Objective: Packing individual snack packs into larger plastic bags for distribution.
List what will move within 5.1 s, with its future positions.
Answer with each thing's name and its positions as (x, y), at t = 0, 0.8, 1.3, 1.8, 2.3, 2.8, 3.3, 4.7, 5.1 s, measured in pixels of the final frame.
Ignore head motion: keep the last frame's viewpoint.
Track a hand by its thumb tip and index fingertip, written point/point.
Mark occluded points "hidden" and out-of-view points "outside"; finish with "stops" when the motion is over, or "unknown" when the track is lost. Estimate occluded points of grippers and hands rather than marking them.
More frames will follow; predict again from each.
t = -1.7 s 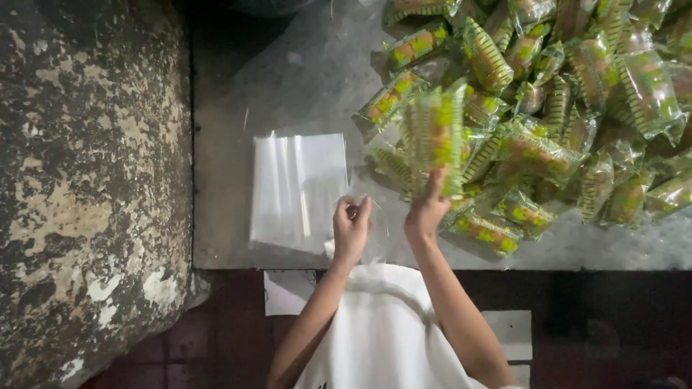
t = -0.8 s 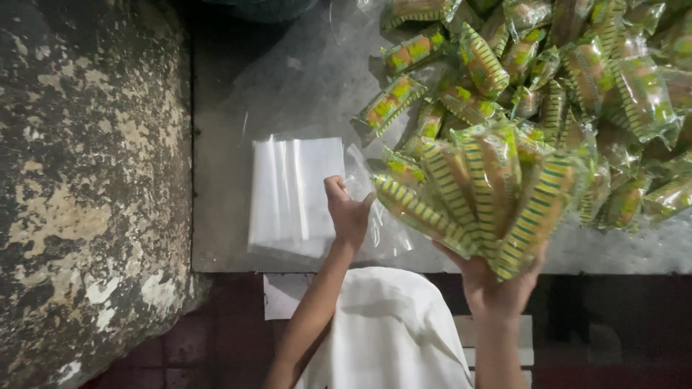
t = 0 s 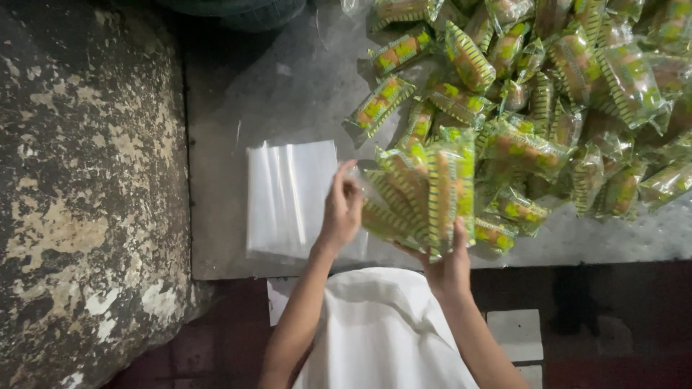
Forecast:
clear plastic bag: (359, 211) (316, 148) (309, 170) (333, 196) (325, 195) (340, 214) (335, 192) (350, 185) (354, 200)
bunch of four green-striped snack packs: (424, 194) (391, 157) (378, 166) (367, 161) (377, 208) (357, 210) (367, 204) (352, 179) (355, 200)
left hand: (361, 193)/(355, 163) (361, 202)/(366, 206) (315, 187)/(290, 180) (301, 189)/(293, 171) (303, 194)/(308, 175) (325, 202)/(325, 186) (348, 190)/(335, 168) (390, 261)/(388, 258) (407, 214)/(406, 212)
right hand: (463, 207)/(440, 206) (428, 181)/(408, 181) (407, 203)/(409, 200) (389, 198)/(400, 193) (422, 227)/(432, 220) (381, 240)/(387, 243) (381, 233)/(385, 238) (400, 180)/(377, 185) (402, 197)/(380, 201)

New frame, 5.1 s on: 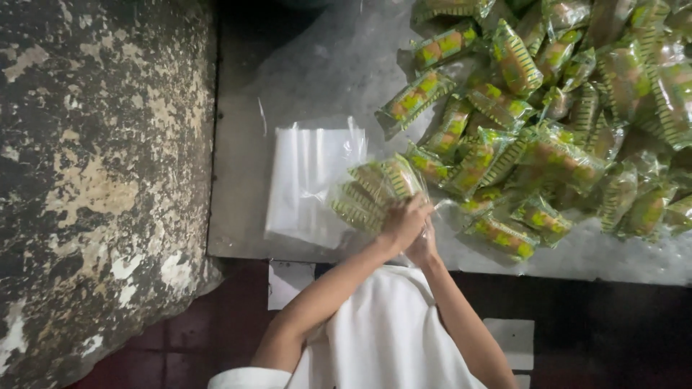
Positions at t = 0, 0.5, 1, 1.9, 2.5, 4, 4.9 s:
clear plastic bag: (378, 194) (398, 207) (394, 211) (395, 203) (396, 203) (385, 194) (381, 190)
stack of clear plastic bags: (315, 185) (315, 185) (315, 185) (315, 185) (315, 185) (250, 195) (252, 194)
bunch of four green-striped snack packs: (378, 194) (388, 188) (381, 194) (381, 184) (377, 178) (367, 169) (367, 169)
green-striped snack pack: (475, 161) (475, 161) (475, 161) (475, 161) (475, 161) (475, 161) (511, 199)
left hand: (432, 214)/(431, 212) (380, 210)/(344, 197) (365, 206)/(331, 216) (422, 221)/(422, 207) (374, 199)/(335, 193) (230, 200)/(201, 196) (428, 227)/(425, 219)
right hand: (428, 197)/(404, 198) (440, 193)/(410, 195) (424, 200)/(399, 196) (413, 211)/(410, 204) (376, 212)/(390, 201) (388, 220)/(387, 210) (506, 234)/(535, 215)

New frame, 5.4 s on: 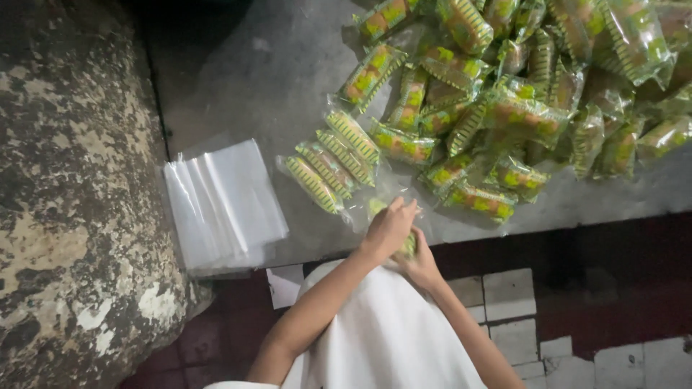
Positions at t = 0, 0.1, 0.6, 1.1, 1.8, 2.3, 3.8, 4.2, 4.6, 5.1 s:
clear plastic bag: (351, 182) (352, 181) (358, 182) (359, 195) (362, 189) (359, 185) (357, 185) (351, 185) (353, 191) (348, 191)
bunch of four green-striped snack packs: (331, 162) (331, 162) (336, 160) (340, 188) (339, 184) (335, 179) (332, 177) (326, 178) (327, 187) (321, 187)
green-striped snack pack: (394, 227) (382, 205) (378, 203) (370, 194) (372, 190) (370, 187) (358, 185) (345, 188) (346, 195) (331, 191)
left hand: (412, 214)/(415, 204) (404, 232)/(410, 223) (335, 134)/(319, 125) (327, 176)/(311, 177) (332, 171)/(303, 165) (327, 168)/(301, 160) (352, 182)/(351, 152) (351, 182)/(348, 153) (353, 190)/(343, 159) (353, 184)/(338, 147)
right hand: (389, 252)/(405, 223) (382, 241)/(396, 214) (377, 231)/(388, 195) (381, 209)/(381, 174) (413, 214)/(402, 182) (405, 211)/(392, 179) (380, 201)/(378, 182) (362, 186)/(365, 183) (360, 207)/(364, 187) (357, 196)/(347, 192)

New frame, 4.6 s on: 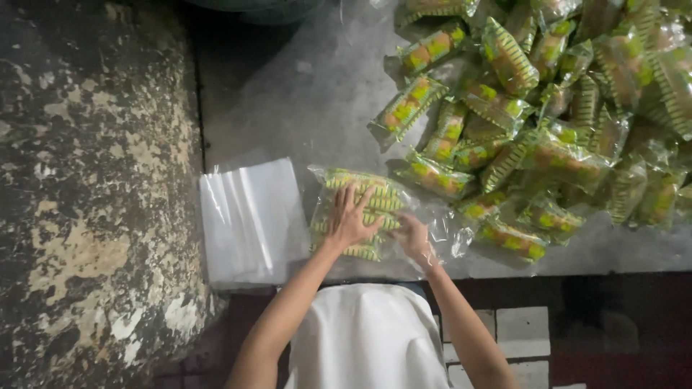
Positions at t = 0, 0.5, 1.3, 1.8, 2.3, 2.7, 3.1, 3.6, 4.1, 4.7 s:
clear plastic bag: (381, 218) (375, 217) (371, 228) (374, 229) (372, 221) (370, 218) (371, 212) (332, 194) (349, 199) (354, 202)
bunch of four green-striped snack packs: (357, 213) (351, 213) (350, 220) (352, 214) (350, 200) (353, 193) (352, 187) (308, 166) (327, 171) (327, 171)
green-striped snack pack: (372, 220) (359, 216) (356, 222) (355, 217) (354, 204) (357, 198) (355, 189) (312, 172) (329, 176) (333, 177)
left hand: (383, 219)/(375, 187) (384, 212)/(371, 175) (388, 219)/(377, 185) (391, 218)/(385, 185) (346, 213)/(302, 220) (355, 212)/(305, 213) (355, 207)/(313, 215) (294, 197)/(261, 202) (347, 207)/(326, 183) (349, 204)/(320, 182)
right hand: (385, 234)/(390, 215) (382, 222)/(372, 217) (386, 207)/(386, 208) (387, 215)/(395, 208) (362, 252)/(366, 235) (356, 236)/(359, 235) (367, 220)/(376, 209) (444, 227)/(447, 217) (357, 207)/(359, 171) (460, 199)/(458, 175)

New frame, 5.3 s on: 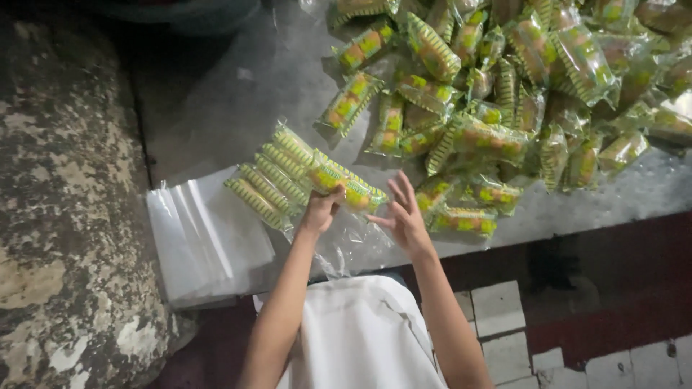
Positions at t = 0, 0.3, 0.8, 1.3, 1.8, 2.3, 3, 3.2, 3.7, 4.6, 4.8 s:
green-striped snack pack: (346, 186) (357, 182) (383, 190) (364, 218) (398, 209) (402, 212) (386, 183) (405, 163) (417, 171) (374, 217) (406, 184)
green-striped snack pack: (349, 104) (349, 104) (358, 103) (369, 195) (415, 185) (414, 191) (399, 165) (419, 140) (433, 148) (377, 196) (392, 187)
green-striped snack pack: (388, 124) (388, 124) (388, 124) (388, 124) (388, 124) (382, 150) (420, 148) (450, 132) (468, 138) (372, 189) (381, 190)
green-striped snack pack: (430, 196) (430, 196) (430, 196) (430, 196) (430, 196) (430, 196) (430, 196) (430, 196) (417, 209) (386, 215) (377, 217)
left hand: (353, 181)/(340, 178) (368, 182)/(366, 177) (346, 132)/(345, 106) (333, 205)/(359, 186) (388, 154)/(390, 167) (354, 177)/(359, 153) (292, 160)/(282, 165) (404, 213)/(394, 200) (411, 230)/(399, 212) (325, 233)/(327, 189) (302, 215)/(280, 199)
right hand: (389, 200)/(403, 171) (391, 196)/(395, 178) (405, 205)/(431, 172) (397, 224)/(390, 173) (435, 216)/(442, 182) (439, 213)/(442, 171) (487, 164)/(450, 152) (506, 161)/(476, 148) (519, 167)/(493, 150) (405, 240)/(418, 250) (435, 209)/(433, 221)

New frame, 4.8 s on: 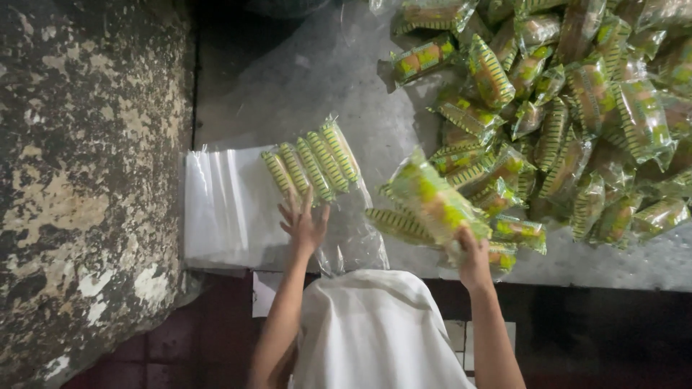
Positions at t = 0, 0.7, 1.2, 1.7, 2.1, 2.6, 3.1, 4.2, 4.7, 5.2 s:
clear plastic bag: (327, 192) (317, 136) (321, 145) (322, 146) (323, 148) (315, 157) (315, 154) (316, 157) (318, 164) (335, 161)
bunch of four green-striped snack packs: (311, 163) (309, 107) (309, 107) (310, 118) (312, 125) (308, 130) (308, 130) (308, 130) (308, 130) (321, 131)
green-striped snack pack: (314, 168) (312, 109) (312, 109) (311, 120) (315, 127) (308, 133) (308, 133) (308, 133) (308, 133) (322, 135)
green-striped snack pack: (436, 200) (430, 236) (406, 192) (340, 202) (336, 261) (344, 254) (351, 238) (340, 216) (308, 211) (330, 208)
green-striped snack pack: (422, 200) (418, 256) (387, 202) (348, 180) (342, 230) (348, 227) (350, 213) (347, 201) (325, 198) (338, 198)
green-striped snack pack: (411, 200) (394, 243) (371, 202) (357, 171) (347, 212) (350, 211) (356, 203) (353, 196) (346, 192) (355, 186)
green-striped snack pack: (402, 225) (381, 265) (361, 221) (359, 218) (358, 215) (362, 210) (365, 211) (365, 216) (362, 206) (371, 189)
left hand: (329, 207)/(311, 188) (345, 234)/(319, 206) (312, 224)/(307, 219) (313, 216)/(313, 207) (294, 188)/(298, 184) (320, 223)/(313, 203) (320, 206)/(315, 196) (318, 217)/(306, 196) (361, 218)/(350, 198) (401, 231)/(393, 232)
right hand: (460, 230)/(454, 241) (432, 294)/(462, 282) (410, 224)/(416, 215) (351, 221)/(362, 218) (359, 275)/(361, 256) (365, 261)/(367, 242) (359, 243)/(368, 234) (339, 232)/(353, 232) (334, 251)/(336, 238) (349, 248)/(347, 235)

